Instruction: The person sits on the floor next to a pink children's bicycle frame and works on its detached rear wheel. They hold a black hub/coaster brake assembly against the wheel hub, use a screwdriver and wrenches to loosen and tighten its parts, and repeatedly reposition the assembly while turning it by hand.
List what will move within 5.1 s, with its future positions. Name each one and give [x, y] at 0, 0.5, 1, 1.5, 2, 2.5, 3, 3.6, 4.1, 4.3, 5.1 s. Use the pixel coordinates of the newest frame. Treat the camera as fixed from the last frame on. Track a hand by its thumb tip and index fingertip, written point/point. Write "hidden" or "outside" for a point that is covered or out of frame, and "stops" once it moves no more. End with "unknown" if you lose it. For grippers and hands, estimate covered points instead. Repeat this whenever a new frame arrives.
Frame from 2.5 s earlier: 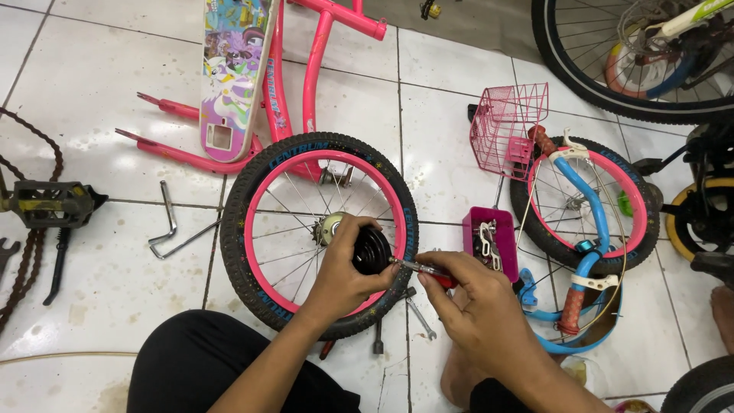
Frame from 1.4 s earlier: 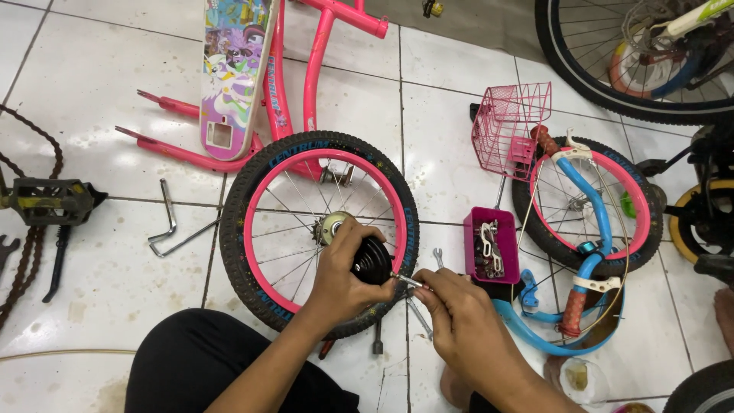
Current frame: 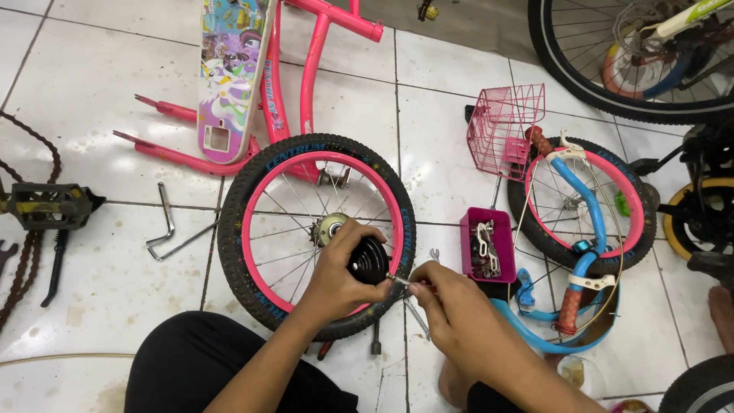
left hand: [386, 287]/[383, 243] [384, 283]/[381, 242] [385, 282]/[381, 242] [381, 278]/[378, 240] [386, 285]/[382, 245] [388, 289]/[385, 247] [389, 285]/[384, 246] [381, 277]/[378, 242] stops
right hand: [415, 291]/[415, 294] [414, 307]/[400, 286] [414, 288]/[402, 279] [406, 295]/[398, 270] [414, 293]/[403, 273] [402, 283]/[403, 259] [420, 296]/[402, 271] [415, 303]/[405, 262] [405, 294]/[395, 276] [413, 291]/[414, 254] [412, 289]/[421, 264]

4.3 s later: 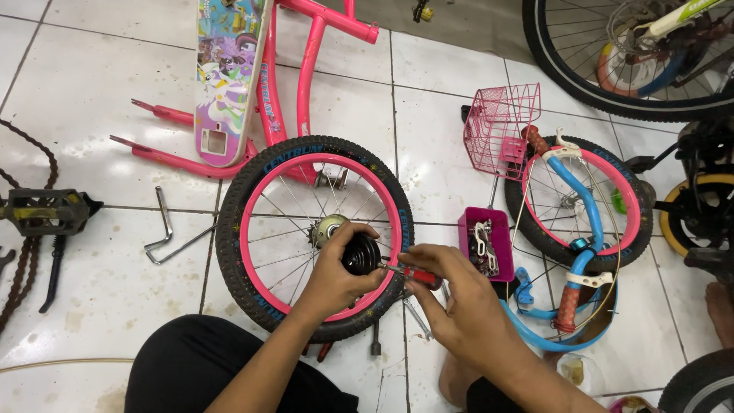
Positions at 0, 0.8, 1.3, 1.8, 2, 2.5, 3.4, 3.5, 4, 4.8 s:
black round brake assembly: [360, 256] [361, 254] [361, 253] [364, 252] [364, 254] [371, 260] [363, 257] [366, 262] [380, 270] [382, 271]
red-handled screwdriver: [416, 274] [413, 269] [414, 269] [412, 267] [416, 263] [444, 280] [448, 283] [449, 281] [455, 314] [455, 310]
small metal screw: [382, 264] [381, 261] [382, 261] [384, 262] [385, 263] [394, 270] [409, 269] [409, 267] [414, 266] [417, 269]
left hand: [379, 273]/[374, 238] [379, 272]/[376, 236] [381, 270]/[376, 236] [380, 271]/[378, 237] [382, 272]/[379, 236] [392, 281]/[386, 242] [375, 256]/[365, 226] [361, 242]/[378, 223] [356, 237]/[400, 219] [361, 267]/[397, 220]
right hand: [410, 289]/[411, 252] [408, 287]/[417, 262] [407, 294]/[404, 273] [411, 291]/[412, 261] [418, 284]/[417, 253] [405, 275]/[408, 276] [415, 276]/[410, 273] [416, 273]/[411, 270] [424, 268]/[418, 273] [428, 266]/[419, 279]

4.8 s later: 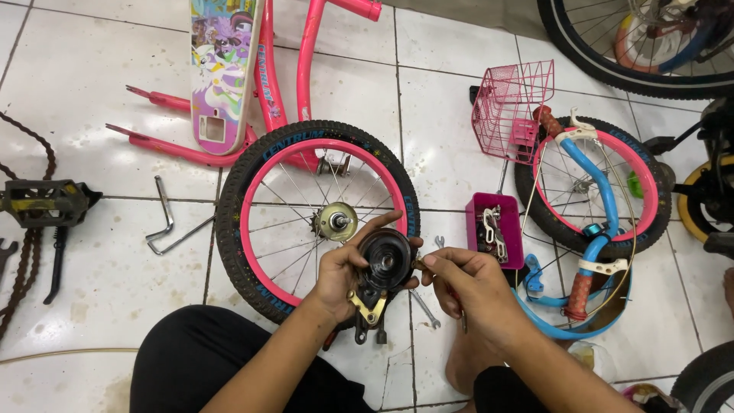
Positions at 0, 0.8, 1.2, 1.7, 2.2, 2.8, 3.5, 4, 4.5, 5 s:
black round brake assembly: [383, 265] [386, 263] [387, 262] [386, 264] [385, 266] [365, 249] [382, 227] [381, 251] [384, 270] [386, 270]
red-handled screwdriver: [459, 305] [461, 303] [460, 311] [457, 314] [457, 316] [492, 257] [483, 262] [475, 266] [416, 299] [436, 290]
small metal screw: [420, 263] [423, 259] [417, 266] [415, 268] [411, 267] [473, 250] [437, 247] hidden hidden hidden
left hand: [361, 262]/[399, 212] [393, 270]/[403, 220] [412, 266]/[409, 238] [413, 272]/[415, 238] [408, 284]/[413, 239] [382, 244]/[386, 215] [382, 216]/[402, 195] [349, 201]/[403, 196] [361, 246]/[400, 216] [361, 231]/[394, 220]
right hand: [431, 260]/[422, 273] [433, 260]/[426, 270] [422, 268]/[415, 276] [421, 269]/[411, 269] [422, 268]/[411, 270] [482, 253]/[483, 251] [438, 245]/[437, 244] [457, 274]/[449, 267] [380, 319]/[389, 295] [393, 298]/[401, 286]

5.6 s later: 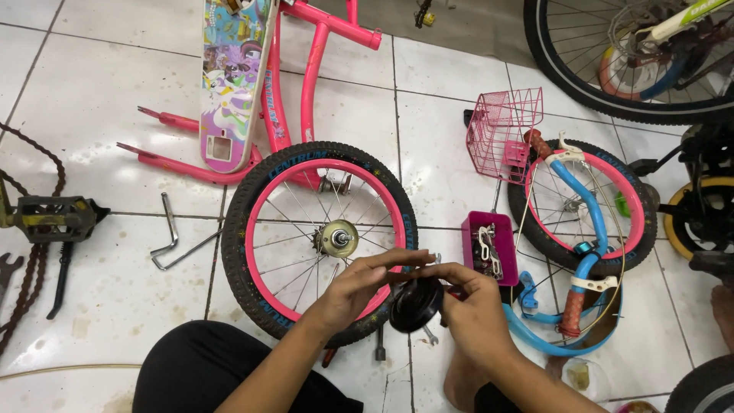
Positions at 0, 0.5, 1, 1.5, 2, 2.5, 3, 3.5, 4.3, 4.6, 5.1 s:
black round brake assembly: [415, 303] [421, 298] [397, 260] [394, 259] [393, 250] [392, 246] [399, 251] [392, 253] [405, 259] [415, 263] [411, 263]
red-handled screwdriver: [454, 293] [460, 281] [465, 269] [462, 273] hidden hidden hidden [445, 303] [461, 278] stops
left hand: [383, 274]/[426, 257] [406, 299]/[429, 257] [366, 236]/[421, 241] [358, 234]/[405, 242] [356, 228]/[402, 225] [348, 228]/[394, 229] [360, 235]/[402, 245] [355, 220]/[410, 232] [394, 265]/[402, 220] [417, 288]/[411, 227] [411, 283]/[407, 226]
right hand: [430, 295]/[417, 276] [439, 289]/[426, 270] [431, 262]/[440, 244] [428, 262]/[424, 264] [417, 284]/[417, 284] [412, 284]/[414, 279] [427, 266]/[419, 290] [427, 264]/[419, 296] [424, 270]/[426, 270] [432, 265]/[431, 267] [430, 267]/[427, 263]

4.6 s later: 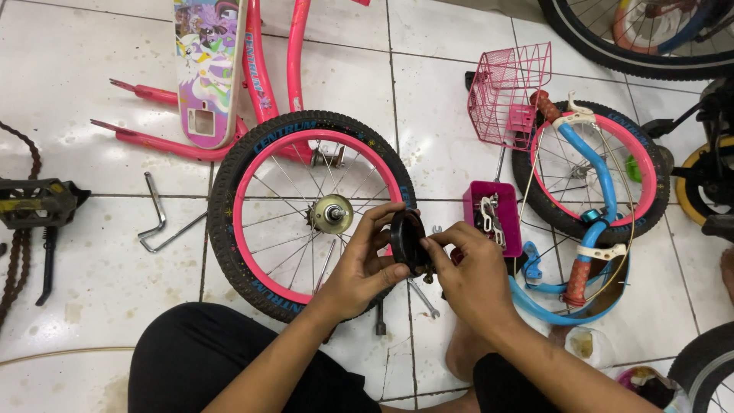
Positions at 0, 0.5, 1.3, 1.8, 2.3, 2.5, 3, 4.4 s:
black round brake assembly: [409, 242] [406, 242] [392, 236] [378, 229] [373, 226] [370, 226] [375, 228] [386, 210]
red-handled screwdriver: [456, 255] [458, 251] [461, 252] [469, 250] [474, 259] [473, 263] [467, 260] [469, 254]
left hand: [411, 270]/[404, 204] [404, 264]/[400, 203] [380, 249]/[389, 189] [338, 217]/[377, 176] [324, 199]/[379, 188] [327, 203]/[378, 176] [329, 200]/[383, 201] [349, 211]/[367, 183]
right hand: [428, 243]/[427, 245] [426, 246]/[423, 242] [417, 245]/[422, 238] [435, 239]/[424, 239] [434, 252]/[429, 236] [426, 266]/[428, 245] [420, 263]/[418, 252] [428, 249]/[434, 239]

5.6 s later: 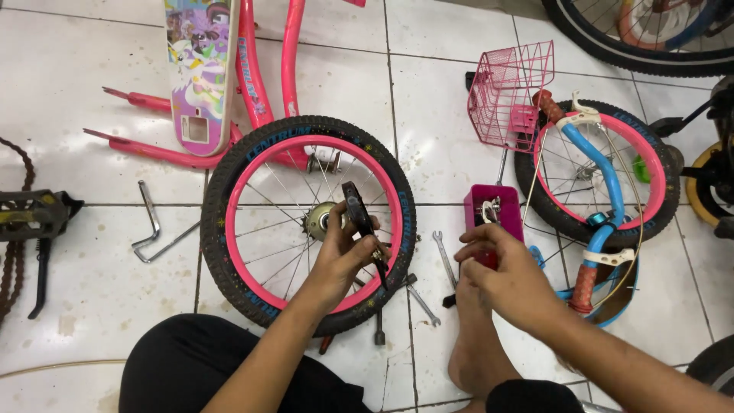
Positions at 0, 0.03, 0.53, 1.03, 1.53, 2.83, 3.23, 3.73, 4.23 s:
black round brake assembly: [361, 224] [362, 223] [386, 221] [382, 223] [384, 215] [370, 215] [368, 218] [388, 242] [382, 229]
red-handled screwdriver: [484, 260] [488, 258] [419, 244] [419, 253] [419, 253] hidden hidden hidden hidden
silver open-end wrench: [446, 260] [446, 260] [446, 260] [446, 260] [449, 251] [414, 286] [407, 288] [415, 293] [439, 277]
left hand: [371, 235]/[356, 202] [370, 232]/[356, 201] [397, 238]/[378, 201] [402, 243]/[369, 198] [406, 238]/[375, 194] [378, 250]/[353, 190] [373, 252]/[353, 188] [376, 279]/[380, 206] [381, 267]/[371, 197]
right hand: [470, 268]/[461, 241] [476, 268]/[466, 241] [419, 260]/[422, 245] [460, 280]/[468, 272] [447, 258]/[450, 255] [421, 301]/[419, 311] [417, 300]/[412, 310] [441, 298]/[432, 293] [435, 273]/[433, 285]

